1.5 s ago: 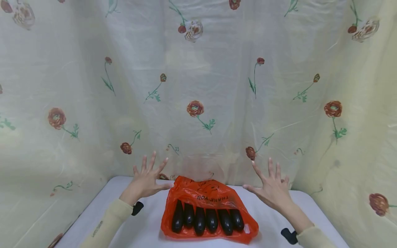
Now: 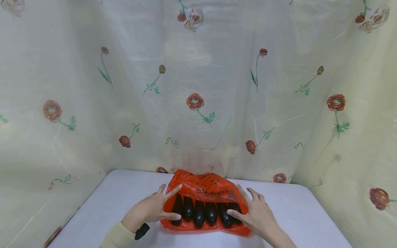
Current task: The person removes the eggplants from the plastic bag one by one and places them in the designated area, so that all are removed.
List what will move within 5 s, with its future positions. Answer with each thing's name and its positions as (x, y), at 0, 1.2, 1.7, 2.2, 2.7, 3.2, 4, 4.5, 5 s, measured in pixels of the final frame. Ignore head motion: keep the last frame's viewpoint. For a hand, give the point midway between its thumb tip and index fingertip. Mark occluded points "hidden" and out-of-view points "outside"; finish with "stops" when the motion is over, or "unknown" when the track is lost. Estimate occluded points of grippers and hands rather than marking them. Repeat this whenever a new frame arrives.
right hand: (235, 191) (235, 204) (238, 203) (237, 205) (239, 204) (239, 206) stops

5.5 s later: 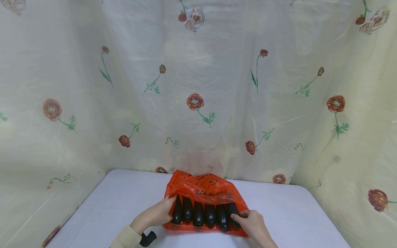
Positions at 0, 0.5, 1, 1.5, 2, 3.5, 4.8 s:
dark purple eggplant: (234, 214) (234, 215) (234, 219) (234, 222) (231, 223) (262, 203) (265, 208)
right hand: (238, 211) (238, 213) (239, 217) (239, 222) (237, 224) (265, 203) (268, 207)

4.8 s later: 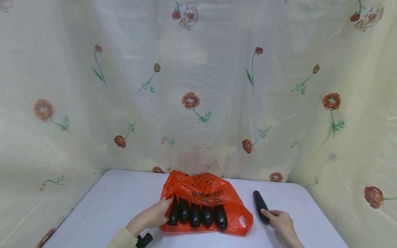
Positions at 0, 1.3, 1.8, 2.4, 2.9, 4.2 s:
right hand: (265, 205) (266, 198) (259, 193) (242, 194) (231, 201) (227, 211)

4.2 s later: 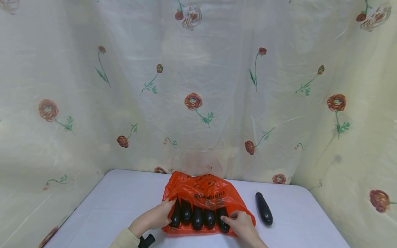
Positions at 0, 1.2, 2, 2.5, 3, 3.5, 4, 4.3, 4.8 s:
dark purple eggplant: (223, 219) (225, 218) (227, 218) (229, 218) (232, 218) (237, 216) (243, 212) (250, 206) (258, 202)
right hand: (229, 213) (230, 213) (233, 214) (236, 215) (239, 215) (245, 213) (252, 209) (258, 204) (265, 200)

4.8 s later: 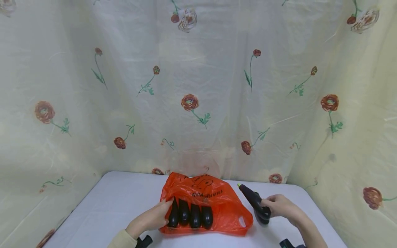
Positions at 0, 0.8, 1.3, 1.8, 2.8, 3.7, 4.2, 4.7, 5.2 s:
dark purple eggplant: (255, 201) (269, 199) (274, 201) (274, 205) (273, 208) stops
right hand: (262, 199) (274, 196) (278, 198) (277, 202) (278, 205) (278, 207) (277, 206) (277, 206) (277, 194)

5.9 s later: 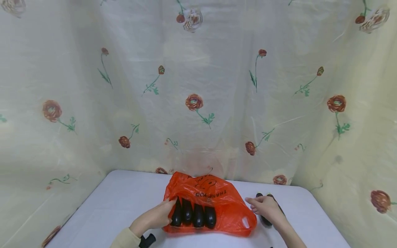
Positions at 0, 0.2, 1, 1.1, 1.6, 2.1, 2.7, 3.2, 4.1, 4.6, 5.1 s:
dark purple eggplant: (210, 217) (210, 217) (210, 217) (210, 217) (210, 218) (210, 218) (210, 218) (211, 219) (215, 220) (217, 224) (216, 227)
right hand: (250, 196) (242, 198) (224, 210) (223, 210) (221, 212) (217, 209) (215, 209) (217, 211) (221, 214) (224, 220) (223, 226)

